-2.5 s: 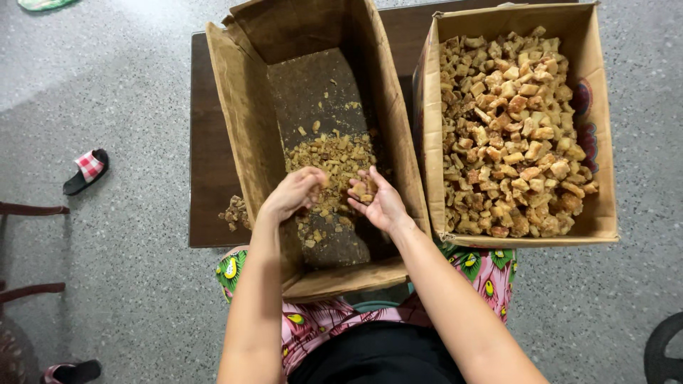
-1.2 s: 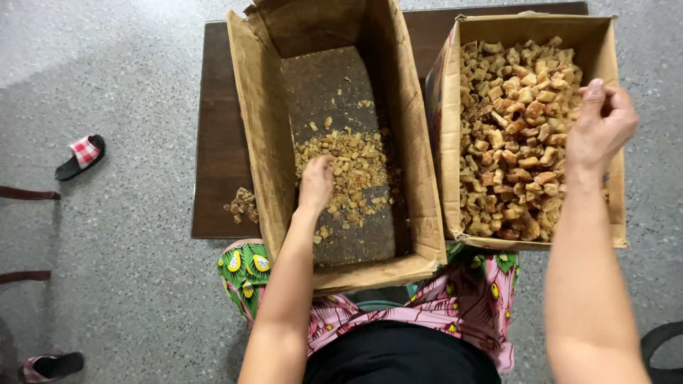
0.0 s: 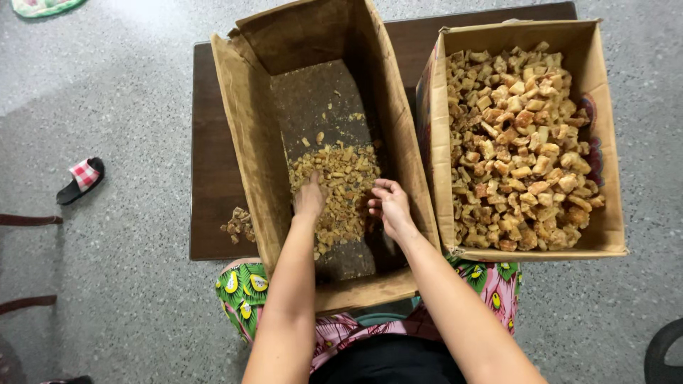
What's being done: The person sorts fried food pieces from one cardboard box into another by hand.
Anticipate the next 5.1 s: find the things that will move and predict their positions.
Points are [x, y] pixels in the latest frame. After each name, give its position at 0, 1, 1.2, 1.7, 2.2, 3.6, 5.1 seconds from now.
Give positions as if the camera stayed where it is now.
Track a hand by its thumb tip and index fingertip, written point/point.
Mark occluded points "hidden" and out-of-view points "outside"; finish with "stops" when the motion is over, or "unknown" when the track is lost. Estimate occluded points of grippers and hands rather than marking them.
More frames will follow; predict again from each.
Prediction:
left hand: [323, 189]/[315, 174] [306, 164]/[316, 150] [328, 173]/[335, 165] [338, 195]/[339, 186] [349, 175]/[349, 168] [332, 180]/[330, 165] [353, 180]/[358, 171]

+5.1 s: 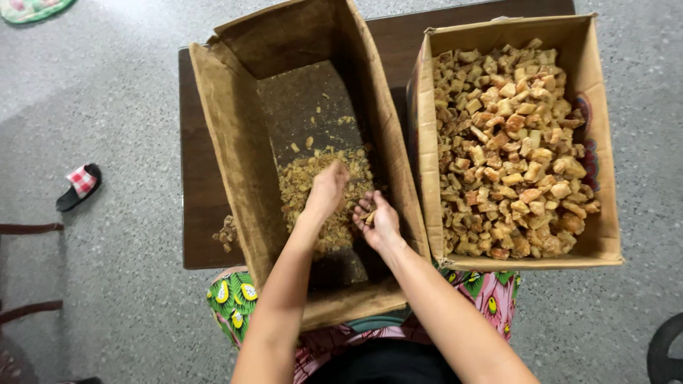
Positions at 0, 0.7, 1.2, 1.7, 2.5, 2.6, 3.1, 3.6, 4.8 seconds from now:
handful of fried food pieces: [369, 217] [346, 226] [348, 230] [348, 232] [371, 198] [375, 202] [382, 212] [383, 213] [377, 210]
left hand: [341, 185]/[346, 175] [287, 145]/[288, 137] [308, 153]/[309, 143] [358, 144]/[356, 140] [311, 206]/[316, 199] [319, 216]/[321, 210] [320, 200]/[321, 200] [331, 212]/[335, 204] [397, 245]/[411, 233]
right hand: [378, 192]/[367, 194] [338, 205]/[335, 203] [340, 209]/[339, 207] [343, 212]/[338, 209] [378, 173]/[368, 176] [385, 176]/[373, 180] [396, 186]/[380, 191] [392, 187]/[382, 195] [396, 187]/[372, 182]

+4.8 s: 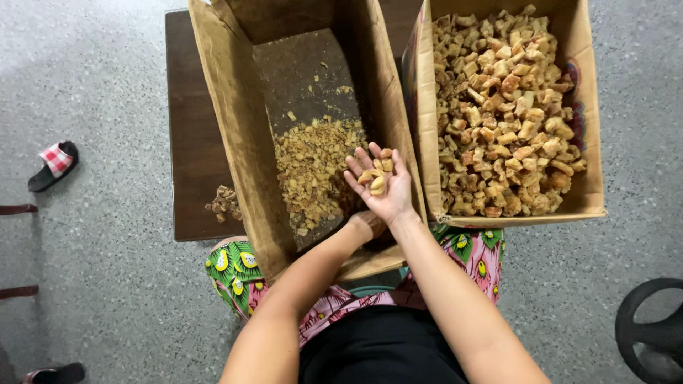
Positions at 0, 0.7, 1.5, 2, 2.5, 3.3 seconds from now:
handful of fried food pieces: [377, 175] [375, 182] [370, 174] [548, 97] hidden hidden
left hand: [391, 220]/[404, 209] [371, 228]/[382, 221] [307, 149]/[314, 142] [278, 156]/[285, 154] [325, 176]/[330, 166] [341, 170]/[340, 161]
right hand: [395, 152]/[373, 147] [384, 156]/[376, 149] [382, 147]/[367, 147] [534, 86]/[540, 78] [370, 160]/[384, 135] [370, 154]/[376, 143]

